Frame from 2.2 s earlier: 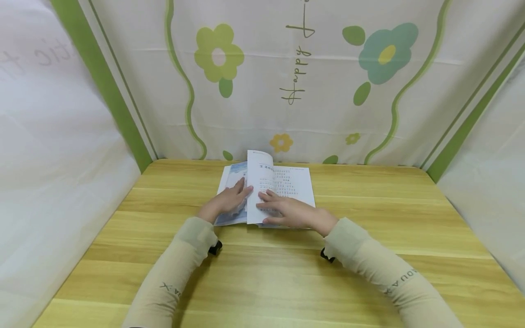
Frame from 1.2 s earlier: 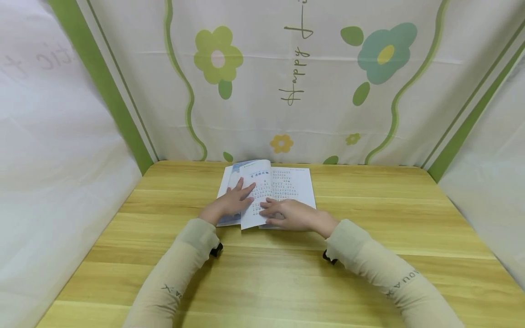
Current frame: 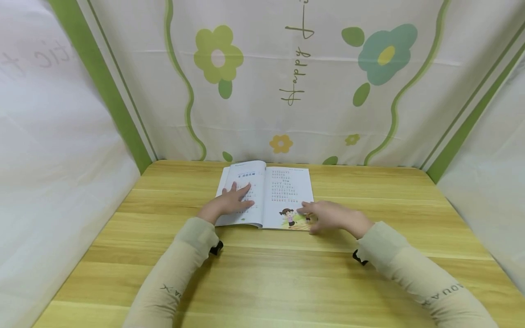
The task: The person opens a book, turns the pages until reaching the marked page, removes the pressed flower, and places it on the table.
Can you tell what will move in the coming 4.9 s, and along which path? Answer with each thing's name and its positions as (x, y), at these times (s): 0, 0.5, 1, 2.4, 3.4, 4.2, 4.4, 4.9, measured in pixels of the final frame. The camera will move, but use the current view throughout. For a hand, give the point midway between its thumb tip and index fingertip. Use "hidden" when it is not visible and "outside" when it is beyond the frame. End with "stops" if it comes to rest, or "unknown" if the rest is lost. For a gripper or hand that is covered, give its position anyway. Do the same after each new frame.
right hand: (304, 224) (309, 223) (311, 212) (289, 186) (264, 210) (262, 219) stops

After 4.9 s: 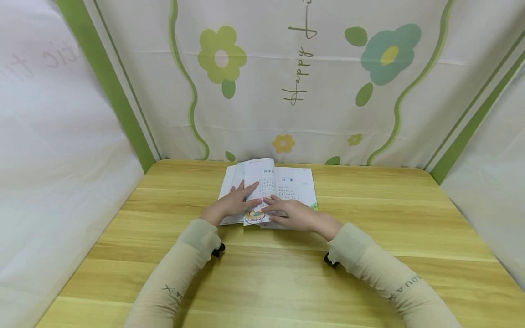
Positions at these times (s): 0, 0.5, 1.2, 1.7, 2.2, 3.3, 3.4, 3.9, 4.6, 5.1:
right hand: (266, 217) (282, 216) (308, 224) (314, 219) (313, 205) (288, 182) (284, 184) (266, 201) (264, 201) (262, 207)

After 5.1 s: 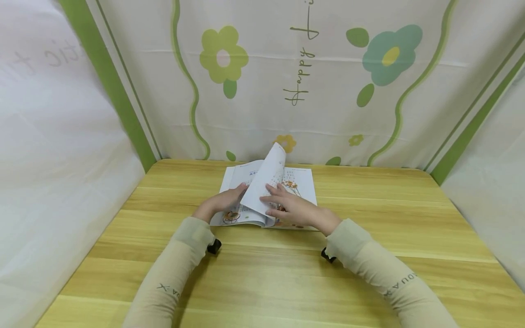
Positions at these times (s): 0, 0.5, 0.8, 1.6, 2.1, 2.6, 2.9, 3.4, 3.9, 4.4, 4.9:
right hand: (263, 207) (259, 214) (257, 215) (271, 206) (291, 187) (298, 192) (300, 194) (299, 200) (301, 200) (302, 198) (306, 193)

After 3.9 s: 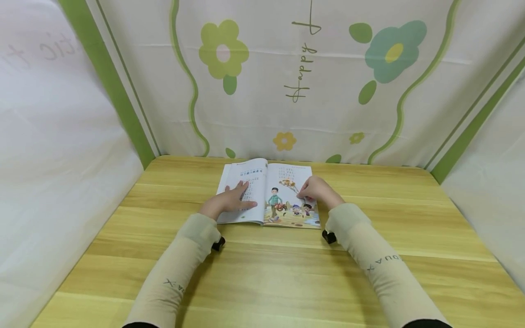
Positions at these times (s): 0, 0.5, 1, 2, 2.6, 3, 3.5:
orange pressed flower: (291, 186) (293, 183) (299, 179) (334, 172) (352, 178) (358, 183) hidden
right hand: (301, 199) (302, 196) (307, 191) (340, 185) (360, 191) (366, 195) unknown

